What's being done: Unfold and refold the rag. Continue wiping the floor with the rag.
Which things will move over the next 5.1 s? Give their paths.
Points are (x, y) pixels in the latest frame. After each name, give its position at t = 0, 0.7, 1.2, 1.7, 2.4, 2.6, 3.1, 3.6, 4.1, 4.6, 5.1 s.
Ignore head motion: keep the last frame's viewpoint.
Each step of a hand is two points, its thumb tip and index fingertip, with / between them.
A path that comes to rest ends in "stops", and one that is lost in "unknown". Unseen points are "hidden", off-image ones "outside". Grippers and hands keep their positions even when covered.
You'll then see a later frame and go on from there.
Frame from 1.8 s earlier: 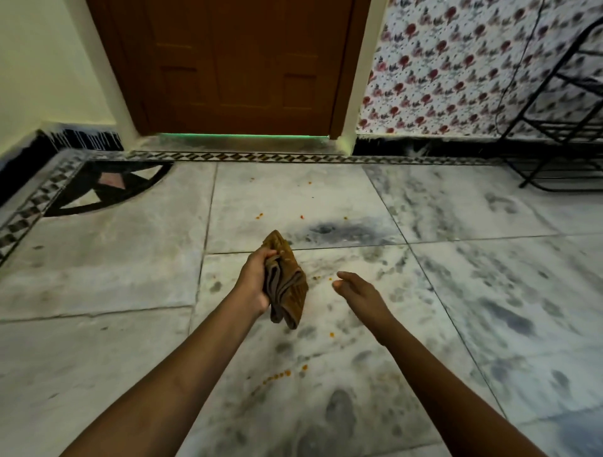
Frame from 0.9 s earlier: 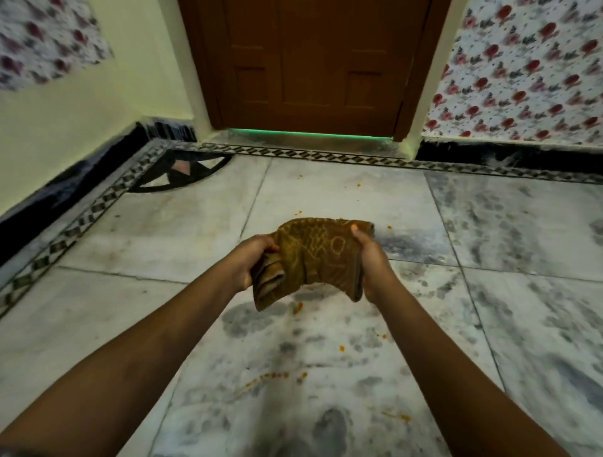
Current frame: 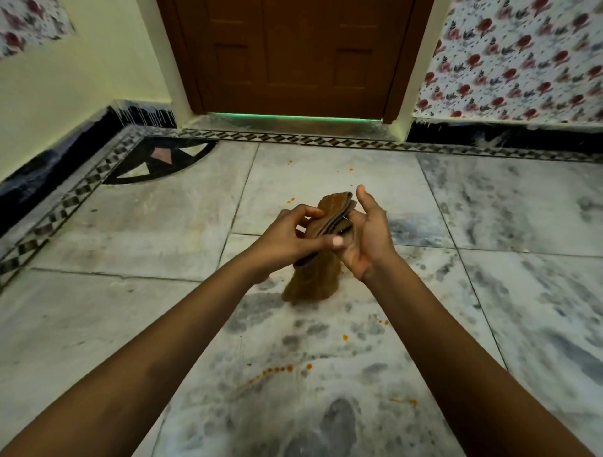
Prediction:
mustard-brown patterned rag: (320, 253) (346, 213) (297, 279) (323, 260) (306, 251) (310, 246) (244, 238) (273, 172) (291, 194) (279, 198) (277, 190)
left hand: (339, 234)/(327, 214) (311, 177)/(324, 171) (267, 232)/(269, 224) (324, 246)/(332, 234) (296, 231)/(304, 239) (308, 235)/(304, 237) (241, 226)/(240, 219) (270, 180)/(269, 169) (306, 199)/(302, 184) (290, 203)/(288, 189) (291, 192)/(286, 179)
right hand: (355, 189)/(318, 204) (359, 261)/(328, 265) (332, 278)/(330, 276) (348, 224)/(311, 237) (323, 244)/(320, 246) (324, 241)/(324, 237) (329, 226)/(341, 224) (334, 221)/(350, 210) (338, 212)/(353, 200) stops

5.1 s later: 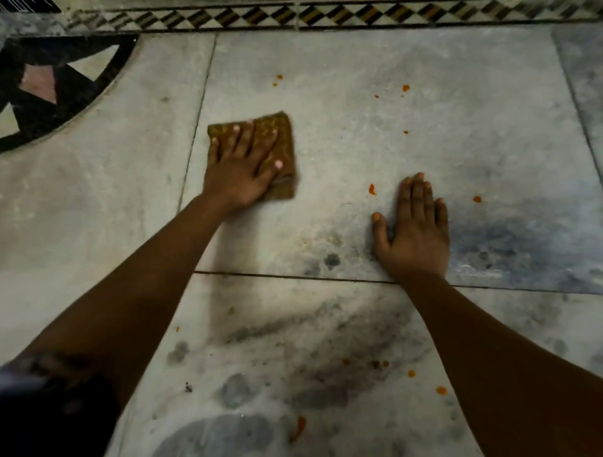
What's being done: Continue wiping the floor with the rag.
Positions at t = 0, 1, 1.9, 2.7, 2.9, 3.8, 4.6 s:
mustard-brown patterned rag: (253, 156) (242, 111) (267, 119) (289, 123) (321, 100) (409, 134) (404, 158)
left hand: (280, 161)/(270, 128) (271, 119)/(256, 90) (298, 138)/(292, 96) (314, 134)/(313, 101) (361, 92)/(348, 68) (439, 156)/(445, 120) (424, 177)/(443, 155)
right hand: (377, 213)/(410, 179) (376, 212)/(409, 178) (376, 213)/(409, 183) (465, 229)/(505, 193) (493, 236)/(540, 204) (497, 234)/(543, 207) (500, 237)/(546, 204)

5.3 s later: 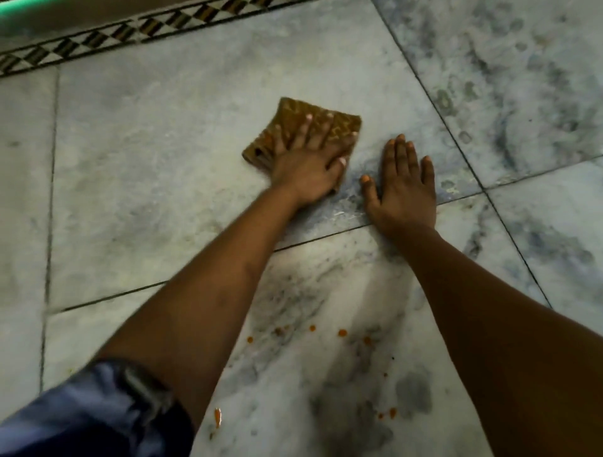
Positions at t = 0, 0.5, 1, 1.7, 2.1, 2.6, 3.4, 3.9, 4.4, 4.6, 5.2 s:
mustard-brown patterned rag: (303, 144) (227, 171) (200, 159) (223, 167) (141, 213) (168, 276) outside (187, 419) (156, 416) outside outside
left hand: (344, 156)/(353, 133) (273, 174)/(270, 147) (245, 158)/(236, 132) (271, 180)/(256, 143) (179, 206)/(161, 175) (162, 284)/(175, 239) outside (234, 422)/(222, 369) (205, 411)/(202, 361) outside/(205, 453) outside/(86, 414)
right hand: (366, 177)/(393, 140) (319, 201)/(342, 162) (314, 203)/(336, 163) (310, 204)/(331, 164) (312, 206)/(334, 165) (303, 205)/(328, 173) outside/(283, 413) outside/(303, 404) outside/(282, 404) outside/(281, 403) outside/(260, 393)

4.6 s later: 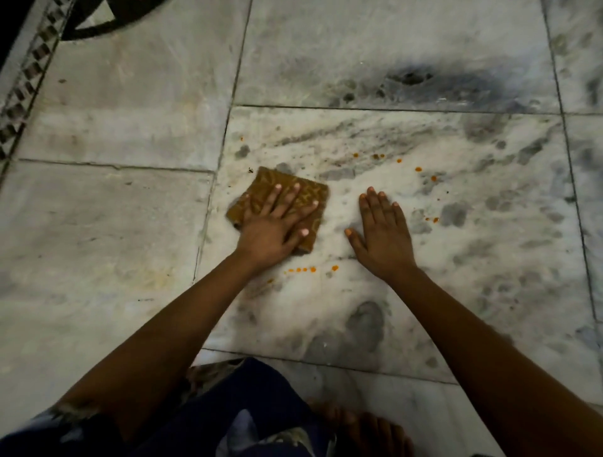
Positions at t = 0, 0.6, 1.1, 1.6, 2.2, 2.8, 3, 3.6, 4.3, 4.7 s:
mustard-brown patterned rag: (280, 209) (222, 184) (235, 169) (235, 170) (281, 185) (314, 175) (341, 141) (345, 146) (390, 164) (350, 151)
left hand: (308, 230)/(313, 200) (257, 191)/(244, 164) (263, 179)/(254, 147) (271, 181)/(245, 145) (309, 208)/(308, 172) (342, 200)/(339, 166) (375, 160)/(370, 129) (376, 164)/(371, 133) (420, 190)/(423, 157) (383, 168)/(372, 130)
right hand: (349, 227)/(364, 193) (334, 220)/(350, 188) (333, 216)/(350, 188) (333, 216)/(351, 190) (372, 237)/(389, 201) (457, 246)/(486, 218) (451, 238)/(478, 210) stops

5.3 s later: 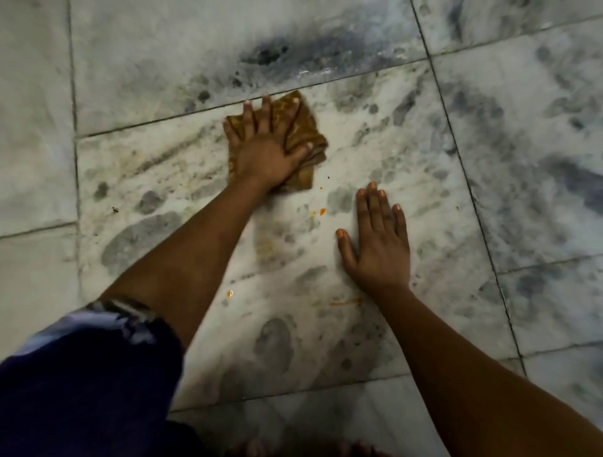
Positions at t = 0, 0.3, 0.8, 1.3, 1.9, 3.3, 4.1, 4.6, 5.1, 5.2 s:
mustard-brown patterned rag: (276, 144) (283, 217) (290, 215) (302, 228) (350, 225) (346, 266) (325, 247) (293, 186) (272, 259) (250, 214)
left hand: (310, 145)/(291, 102) (315, 224)/(314, 187) (324, 221)/(323, 185) (338, 233)/(339, 195) (388, 238)/(397, 204) (386, 274)/(384, 235) (360, 254)/(351, 218) (326, 184)/(318, 154) (298, 260)/(293, 227) (276, 210)/(272, 181)
right hand: (341, 227)/(364, 190) (342, 229)/(365, 191) (348, 225)/(370, 191) (369, 228)/(391, 197) (419, 236)/(442, 203) (420, 288)/(436, 250) (418, 289)/(433, 250) (415, 294)/(425, 256) (350, 271)/(363, 230) (348, 270)/(360, 229)

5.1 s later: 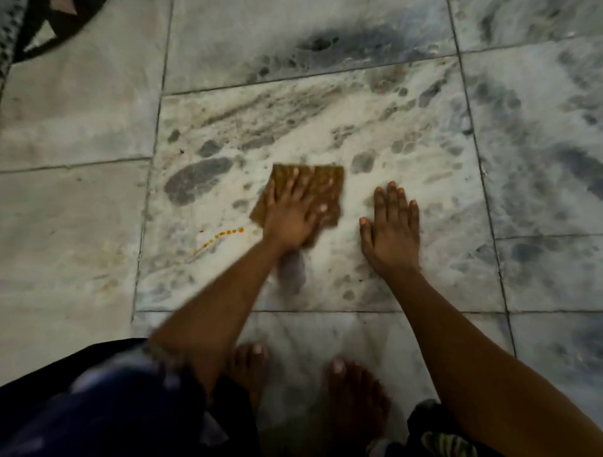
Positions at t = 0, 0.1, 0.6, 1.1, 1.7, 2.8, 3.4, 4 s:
mustard-brown patterned rag: (301, 202) (289, 165) (270, 252) (265, 225) (248, 216) (187, 214) (164, 203) (163, 227)
left hand: (323, 204)/(322, 180) (311, 164)/(311, 141) (282, 275)/(299, 257) (294, 245)/(296, 212) (280, 249)/(282, 209) (223, 216)/(207, 186) (196, 200)/(172, 175) (190, 230)/(178, 201)
right hand: (365, 217)/(382, 188) (364, 217)/(379, 188) (363, 218)/(382, 190) (362, 220)/(381, 190) (339, 210)/(357, 177) (307, 214)/(315, 182) stops

